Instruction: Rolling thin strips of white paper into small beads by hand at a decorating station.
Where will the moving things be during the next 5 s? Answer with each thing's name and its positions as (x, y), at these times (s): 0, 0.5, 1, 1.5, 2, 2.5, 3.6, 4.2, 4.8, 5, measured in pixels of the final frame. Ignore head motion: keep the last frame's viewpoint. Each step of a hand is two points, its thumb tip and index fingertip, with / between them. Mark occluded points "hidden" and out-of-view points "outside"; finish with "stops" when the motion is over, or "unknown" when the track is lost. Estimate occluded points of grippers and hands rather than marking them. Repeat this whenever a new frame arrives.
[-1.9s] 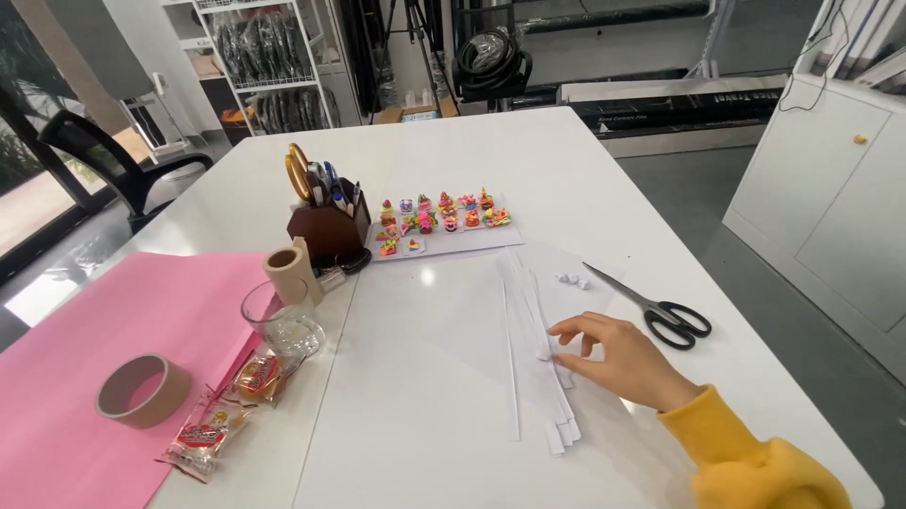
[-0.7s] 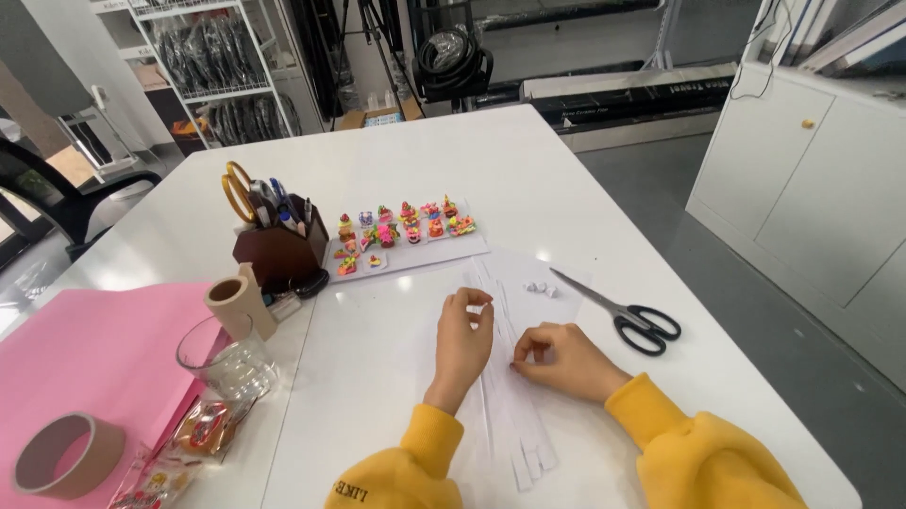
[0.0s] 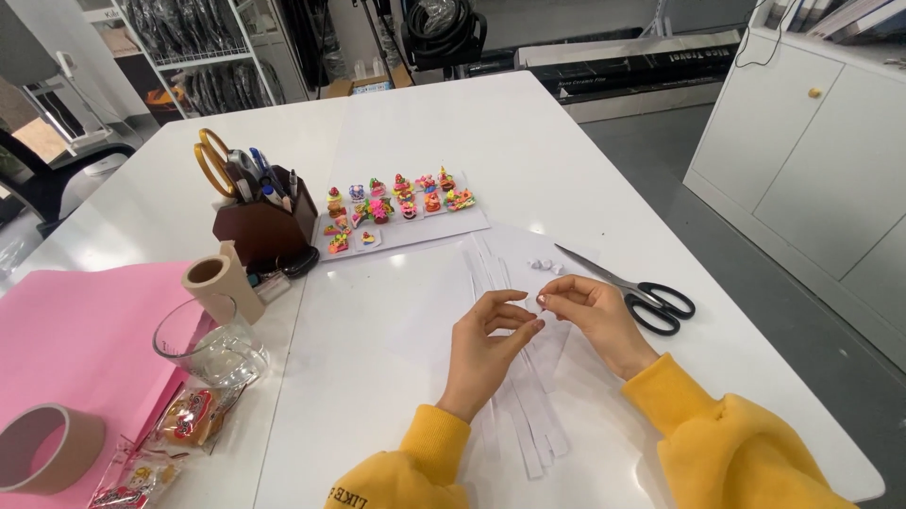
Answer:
small white folded paper bead: (541, 300) (524, 305) (526, 308) (526, 312) (527, 313) (528, 317) (527, 320) (526, 320) (526, 314) (527, 313)
left hand: (540, 328)/(524, 298) (531, 317)/(517, 300) (534, 321)/(520, 306) (534, 326)/(522, 310) (535, 325)/(525, 308) (534, 332)/(524, 314) (536, 336)/(524, 318) (535, 333)/(524, 314) (532, 329)/(521, 295) (531, 328)/(518, 305)
right hand: (538, 301)/(537, 289) (539, 306)/(532, 289) (537, 317)/(532, 299) (538, 317)/(531, 305) (539, 317)/(534, 305) (539, 322)/(534, 313) (537, 325)/(534, 317) (535, 323)/(535, 321) (536, 316)/(533, 307) (536, 316)/(534, 308)

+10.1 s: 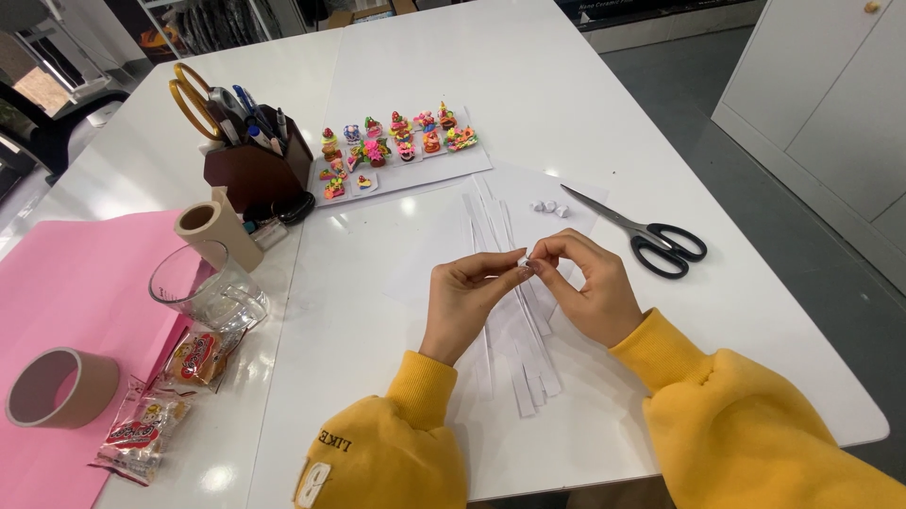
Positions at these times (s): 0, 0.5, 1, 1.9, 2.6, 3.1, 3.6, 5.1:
left hand: (530, 274)/(522, 250) (526, 267)/(514, 231) (530, 266)/(525, 253) (520, 254)/(516, 243) (515, 257)/(513, 248) (511, 256)/(512, 252) (526, 265)/(528, 240) (514, 246)/(517, 247)

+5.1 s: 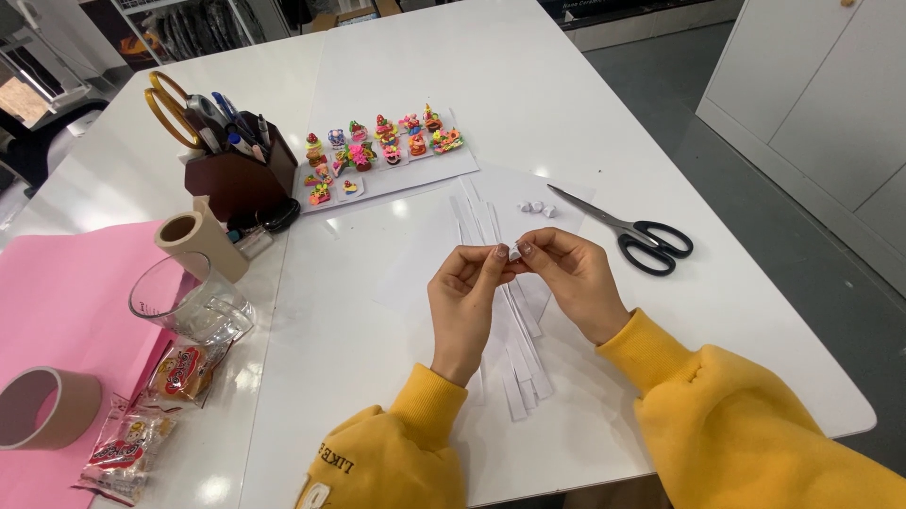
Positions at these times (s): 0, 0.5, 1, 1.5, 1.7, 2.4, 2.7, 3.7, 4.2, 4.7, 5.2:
left hand: (501, 250)/(504, 251) (495, 250)/(495, 251) (493, 253)/(497, 242) (507, 263)/(507, 247) (507, 263)/(507, 249) (505, 254)/(496, 249) (501, 258)/(497, 254) (502, 254)/(502, 248) (499, 255)/(498, 246) (502, 256)/(501, 247) (514, 263)/(507, 254)

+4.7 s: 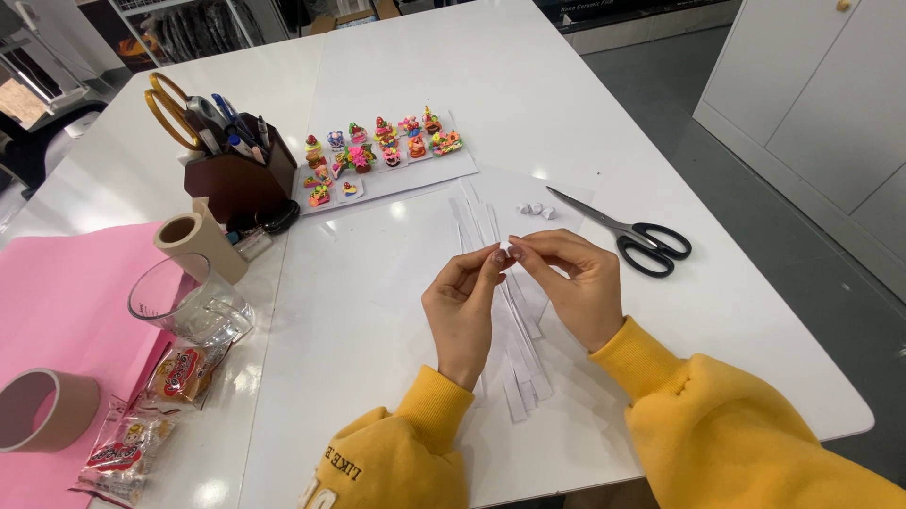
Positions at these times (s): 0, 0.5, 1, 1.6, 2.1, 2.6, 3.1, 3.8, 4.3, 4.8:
left hand: (504, 257)/(502, 249) (515, 264)/(509, 255) (513, 266)/(513, 263) (515, 266)/(519, 267) (507, 250)/(526, 259) (517, 258)/(518, 257) (504, 252)/(513, 248) stops
right hand: (514, 250)/(513, 246) (520, 247)/(519, 250) (519, 249)/(519, 251) (525, 249)/(523, 251) (512, 265)/(511, 246) (512, 272)/(509, 253) (519, 260)/(521, 245) (514, 263)/(512, 246) (517, 258)/(515, 244) (518, 256)/(518, 230)

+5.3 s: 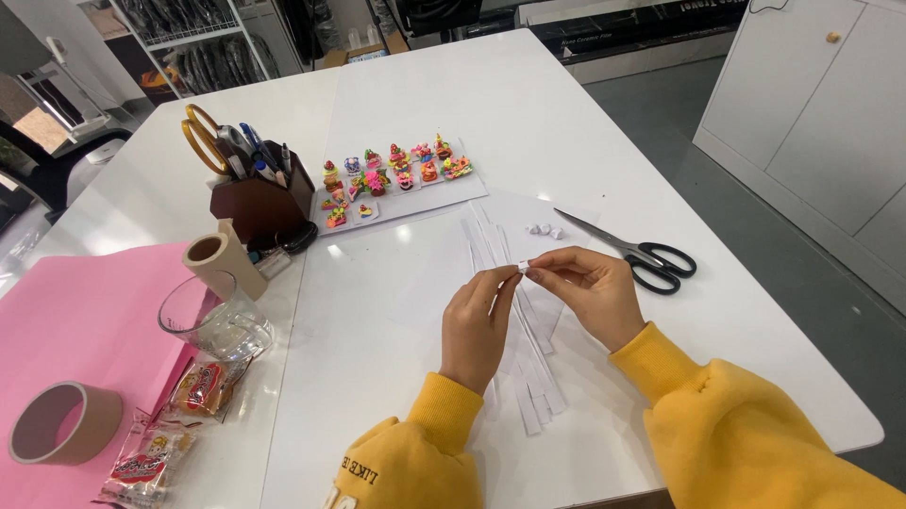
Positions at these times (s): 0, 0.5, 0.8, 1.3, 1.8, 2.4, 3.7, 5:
small white folded paper bead: (522, 266) (522, 267) (524, 271) (525, 263) (518, 270) (522, 278) (496, 321) (538, 230)
left hand: (512, 282)/(518, 270) (511, 281)/(517, 273) (515, 284)/(519, 278) (530, 287)/(522, 270) (520, 286)/(514, 271) (512, 285)/(513, 273) (469, 293)/(465, 268) (468, 296)/(458, 266)
right hand: (531, 274)/(530, 260) (533, 275)/(531, 262) (534, 278)/(531, 265) (533, 274)/(531, 260) (534, 282)/(526, 268) (526, 290)/(522, 268) (495, 327)/(506, 320) (542, 237)/(547, 230)

